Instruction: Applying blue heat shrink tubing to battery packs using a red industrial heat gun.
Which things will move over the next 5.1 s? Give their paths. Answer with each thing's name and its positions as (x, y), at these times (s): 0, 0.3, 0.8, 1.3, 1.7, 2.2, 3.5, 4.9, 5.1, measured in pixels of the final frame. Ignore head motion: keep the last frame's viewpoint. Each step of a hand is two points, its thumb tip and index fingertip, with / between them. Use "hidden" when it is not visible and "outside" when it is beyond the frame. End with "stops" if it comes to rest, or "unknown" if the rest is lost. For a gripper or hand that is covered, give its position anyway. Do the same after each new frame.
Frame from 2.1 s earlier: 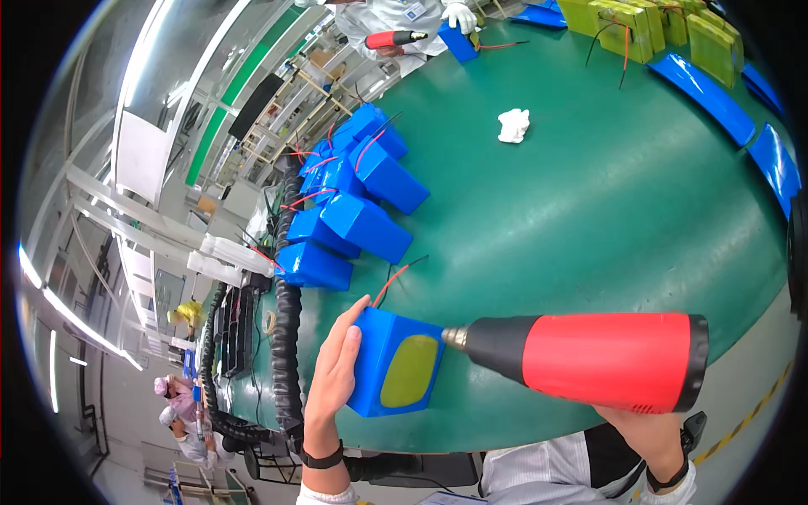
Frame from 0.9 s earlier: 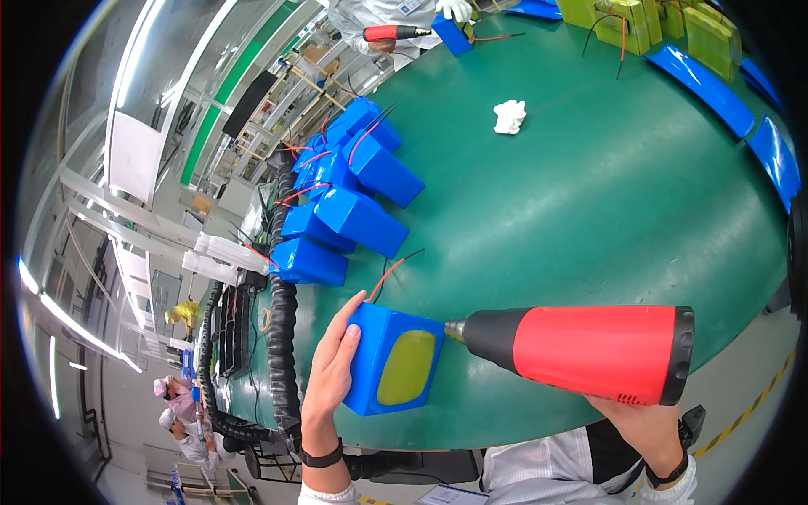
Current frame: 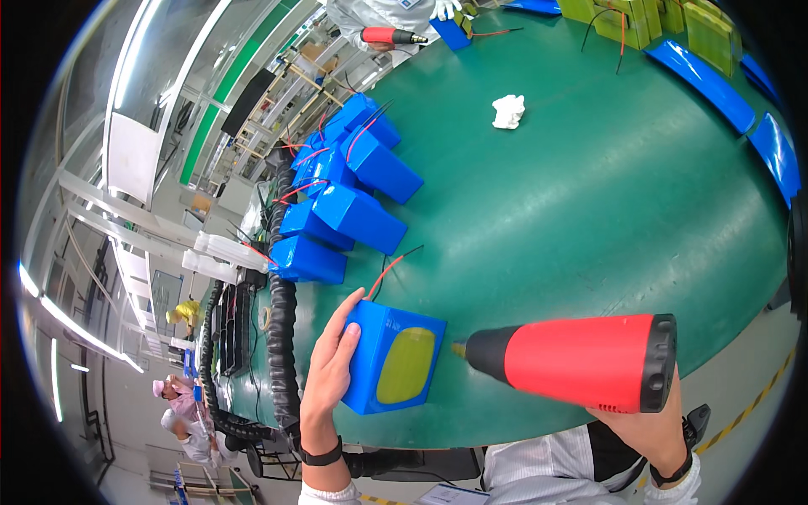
blue shrink-wrapped battery pack: (393, 357) (395, 356) (365, 348) (366, 348) (367, 349) (370, 349) (389, 357) hidden (493, 230)
red heat gun: (571, 361) (572, 369) (561, 368) (539, 367) (541, 383) (528, 422) (651, 343) (754, 311) (759, 291)
left hand: (356, 326)/(359, 294) (383, 350)/(362, 292) (333, 325)/(338, 286) unknown
right hand: (589, 409)/(615, 359) (582, 416)/(609, 362) (579, 419)/(607, 363) (568, 417)/(592, 370) (583, 429)/(610, 374) (577, 456)/(592, 408) (630, 389)/(661, 344) (715, 359)/(722, 339) (731, 326)/(722, 319)

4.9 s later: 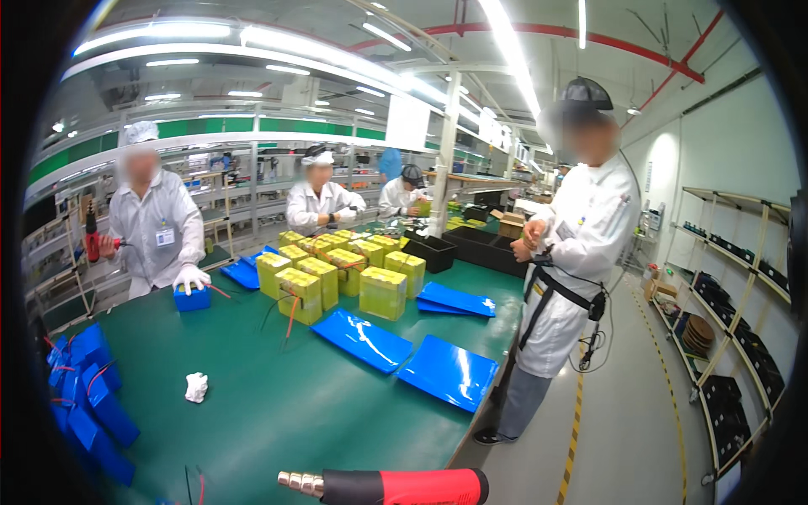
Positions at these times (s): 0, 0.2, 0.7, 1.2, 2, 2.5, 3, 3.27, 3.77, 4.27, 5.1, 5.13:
blue shrink-wrapped battery pack: hidden (191, 482) (207, 482) (210, 475) (216, 465) outside outside outside outside outside outside outside
red heat gun: (410, 489) (398, 479) (320, 424) (329, 414) (348, 415) (345, 403) (326, 414) (326, 414) (326, 414) (326, 414) (347, 398) (346, 399)
left hand: outside/(171, 499) (215, 495)/(177, 456) outside/(201, 467) outside (245, 466)/(214, 429) outside/(225, 492) outside/(208, 464) (193, 465)/(208, 465) (195, 489)/(213, 477) outside (273, 489)/(280, 466) (273, 483)/(279, 459)
right hand: outside (400, 504)/(393, 503) (349, 430)/(333, 464) (349, 419)/(333, 455) (377, 420)/(363, 451) (365, 442)/(366, 435) (353, 488)/(351, 463) outside/(283, 495) (287, 499)/(278, 468) (324, 473)/(296, 461) (376, 413)/(367, 430) (370, 413)/(357, 434)

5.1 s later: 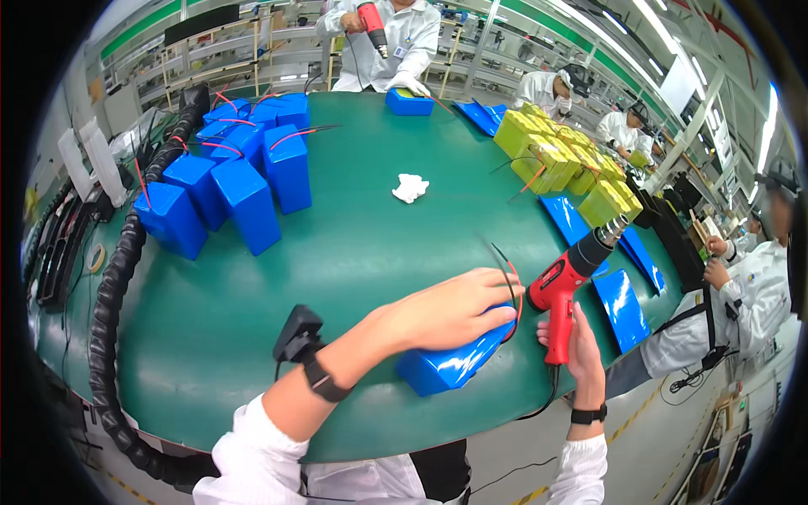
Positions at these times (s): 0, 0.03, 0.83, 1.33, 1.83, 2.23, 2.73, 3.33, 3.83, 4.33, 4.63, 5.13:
blue shrink-wrapped battery pack: (457, 348) (457, 349) (429, 323) (413, 318) (420, 320) (419, 321) (417, 318) (415, 319) (421, 319) (431, 319) (390, 304) (377, 298)
red heat gun: (561, 276) (560, 277) (632, 393) (590, 414) (571, 420) (560, 430) (536, 441) (531, 441) (521, 436) (537, 432) hidden hidden
left hand: (516, 319)/(519, 300) (523, 313)/(525, 293) (466, 266)/(449, 276) (407, 261)/(406, 246) (393, 389)/(375, 234) (385, 374)/(375, 213) (386, 371)/(371, 206) (384, 369)/(368, 199) (385, 351)/(392, 248) (430, 316)/(440, 255) (377, 275)/(390, 223) (369, 248)/(374, 222)
right hand: (581, 304)/(558, 313) (577, 300)/(549, 311) (613, 416)/(624, 402) (578, 442)/(600, 415) (555, 459)/(580, 428) (543, 466)/(568, 436) (524, 475)/(545, 446) (514, 482)/(534, 452) (513, 477)/(532, 451) (534, 467)/(539, 442) unknown

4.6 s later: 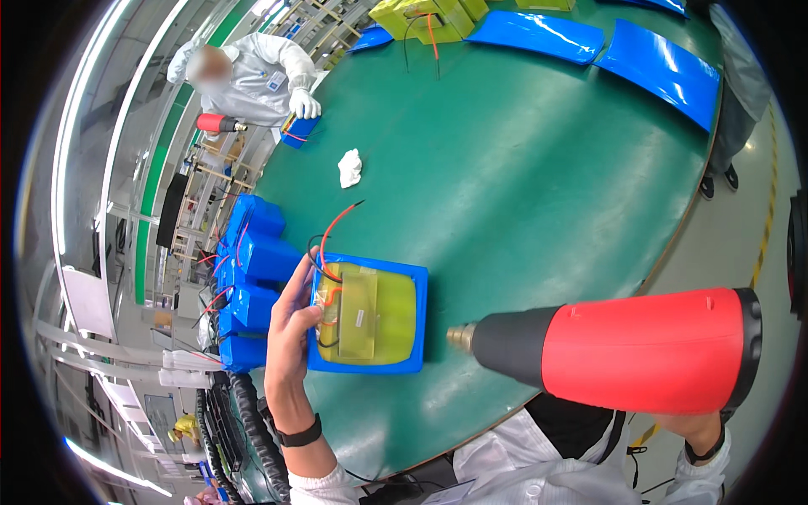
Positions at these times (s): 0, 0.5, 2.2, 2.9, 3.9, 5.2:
blue shrink-wrapped battery pack: (366, 313) (363, 311) (370, 312) (375, 313) (376, 320) (408, 306)
red heat gun: hidden hidden (626, 298) (624, 299) (644, 291) (701, 126)
left hand: (321, 311)/(311, 253) (309, 291)/(315, 255) (327, 296)/(325, 243) (340, 300)/(334, 247) (366, 325)/(350, 256) (436, 369)/(380, 335)

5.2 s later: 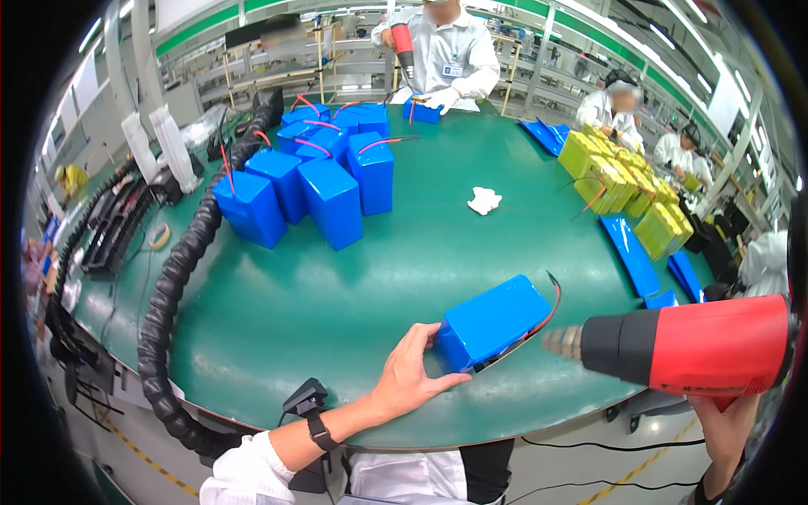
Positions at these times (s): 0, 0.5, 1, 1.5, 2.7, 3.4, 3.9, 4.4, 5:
blue shrink-wrapped battery pack: (492, 324) (497, 330) (493, 332) (501, 343) (506, 344) (495, 329) (496, 328) (483, 311) (484, 300)
red heat gun: (694, 346) (698, 272) (692, 225) (698, 218) (730, 302) (655, 394) (651, 392) (654, 392) (649, 420)
left hand: (467, 379)/(442, 324) (474, 384)/(448, 338) (469, 381)/(447, 349) (471, 405)/(484, 392) (484, 357)/(487, 296) (466, 339)/(467, 282) (467, 354)/(464, 289) (458, 357)/(459, 318) (468, 341)/(444, 293)
right hand: (694, 397)/(730, 346) (715, 329)/(737, 271) (710, 285)/(725, 239) (722, 273)/(732, 238) (719, 350)/(715, 337) (647, 415)/(624, 415) (642, 411)/(620, 411) (644, 411)/(621, 412) (638, 438)/(619, 435)

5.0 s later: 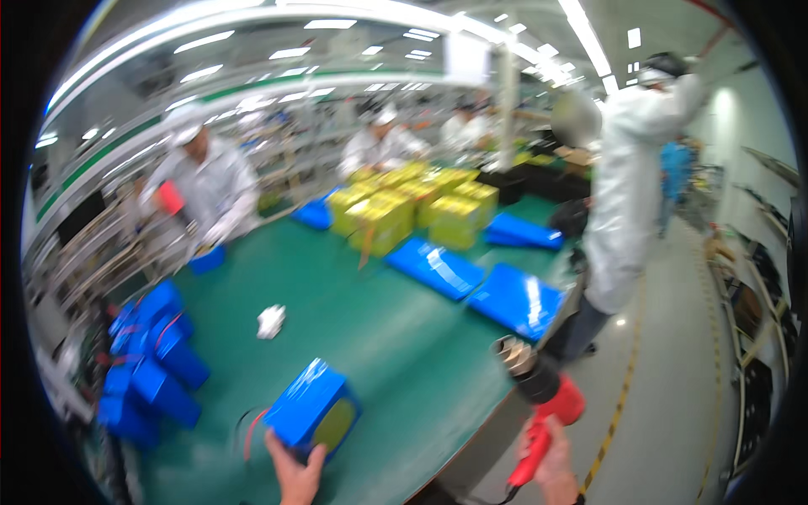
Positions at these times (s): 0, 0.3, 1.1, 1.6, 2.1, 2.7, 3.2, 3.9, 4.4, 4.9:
red heat gun: (553, 391) (556, 396) (558, 394) (552, 399) (534, 440) (474, 476) (494, 452) (490, 438) (534, 424) (548, 413)
left hand: (321, 448)/(280, 422) (323, 447)/(274, 413) (315, 441)/(295, 416) (319, 450)/(303, 412) (298, 439)/(290, 418) (277, 439)/(260, 407) (338, 461)/(290, 427) (323, 460)/(281, 426) (352, 452)/(332, 443) (347, 443)/(349, 421)
right hand: (556, 413)/(533, 424) (563, 417)/(542, 429) (565, 413)/(546, 426) (556, 419)/(544, 428) (530, 464)/(539, 449) (474, 499)/(484, 475) (491, 476)/(501, 457) (485, 461)/(499, 441) (529, 448)/(533, 444) (543, 437)/(541, 440)

